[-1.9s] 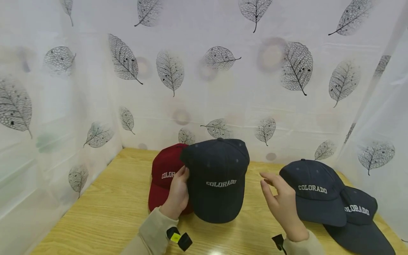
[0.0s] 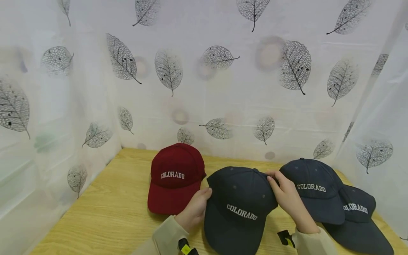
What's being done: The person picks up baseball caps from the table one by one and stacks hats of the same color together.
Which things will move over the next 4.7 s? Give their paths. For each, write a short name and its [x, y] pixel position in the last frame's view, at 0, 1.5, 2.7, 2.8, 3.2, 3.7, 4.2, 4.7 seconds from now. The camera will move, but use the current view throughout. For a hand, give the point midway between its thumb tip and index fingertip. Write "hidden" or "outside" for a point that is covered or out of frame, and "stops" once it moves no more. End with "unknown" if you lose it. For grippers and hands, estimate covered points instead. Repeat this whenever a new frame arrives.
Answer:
navy Colorado baseball cap: [240, 208] [234, 212] [241, 200] [241, 199] [238, 195] [237, 195] [240, 198] [240, 198]
left hand: [213, 189] [214, 203] [216, 195] unknown
right hand: [266, 175] [266, 197] [257, 215] [257, 213] [256, 205] [272, 201] [300, 206] [303, 212]

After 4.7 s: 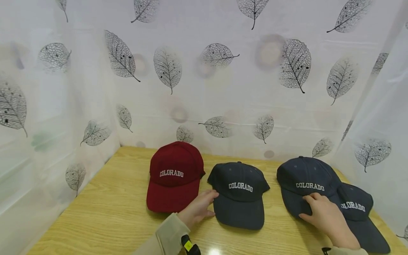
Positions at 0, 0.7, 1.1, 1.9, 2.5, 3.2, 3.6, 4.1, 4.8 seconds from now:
navy Colorado baseball cap: [309, 187] [304, 180] [306, 166] [266, 158] [237, 165] [237, 166] [230, 166] [231, 171] [240, 178]
left hand: [216, 193] [216, 192] [216, 191] [217, 172] [213, 156] [225, 170] [223, 165] [211, 161] [218, 174]
right hand: [301, 210] [307, 198] [317, 186] [294, 187] [272, 193] [262, 191] [253, 193] [264, 181] [266, 182]

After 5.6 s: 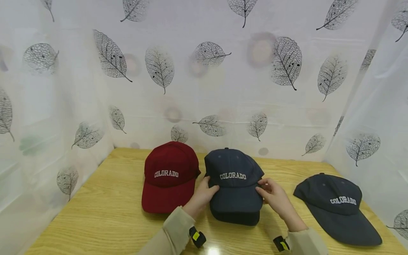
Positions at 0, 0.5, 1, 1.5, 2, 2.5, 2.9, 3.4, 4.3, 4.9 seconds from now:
navy Colorado baseball cap: [234, 181] [234, 185] [234, 189] [237, 195] [239, 205] [239, 206] [239, 207] [242, 210] stops
left hand: [214, 180] [217, 187] [218, 189] [219, 193] [217, 201] [215, 175] [217, 175] [218, 174] [218, 173] [217, 180]
right hand: [257, 186] [256, 195] [254, 202] [258, 206] [263, 213] [270, 177] [260, 176] [260, 175] [265, 179] [261, 175]

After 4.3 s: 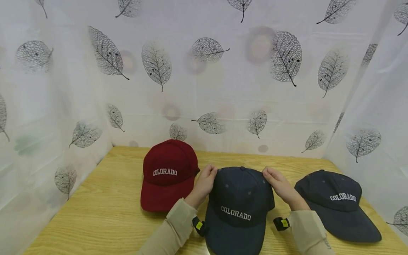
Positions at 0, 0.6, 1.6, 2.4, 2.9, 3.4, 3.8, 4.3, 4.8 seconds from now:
navy Colorado baseball cap: [239, 210] [239, 210] [237, 210] [236, 193] [235, 189] stops
left hand: [217, 171] [216, 178] [213, 211] [214, 193] stops
right hand: [264, 177] [260, 173] [265, 207] [256, 198] [259, 195] [257, 199] stops

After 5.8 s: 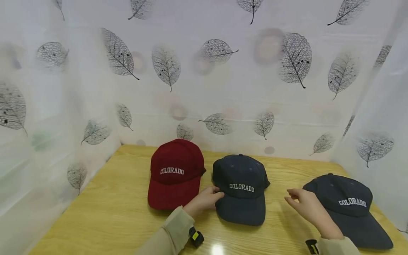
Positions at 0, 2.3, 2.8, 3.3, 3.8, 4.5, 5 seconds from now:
navy Colorado baseball cap: [347, 209] [332, 194] [310, 188] [300, 182] [301, 181] [294, 163] [259, 163]
right hand: [285, 195] [346, 216] [317, 189] [300, 181] [304, 179] [315, 171] [290, 181]

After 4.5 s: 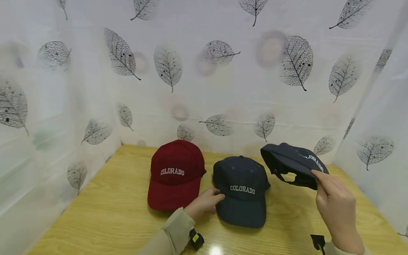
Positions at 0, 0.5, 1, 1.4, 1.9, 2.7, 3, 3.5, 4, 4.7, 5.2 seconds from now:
navy Colorado baseball cap: [295, 165] [261, 164] [246, 168] [243, 174] [241, 180] [240, 187] [240, 188] [241, 189] [242, 189] [243, 189] [246, 189]
left hand: [222, 195] [223, 195] [223, 196] [218, 190] [215, 185] [216, 187] [217, 187] [218, 188] [221, 189] [220, 190] [225, 190]
right hand: [316, 174] [291, 183] [264, 187] [251, 193] [251, 205] [242, 218] [241, 221] [243, 220] [265, 196] [263, 199] [267, 200]

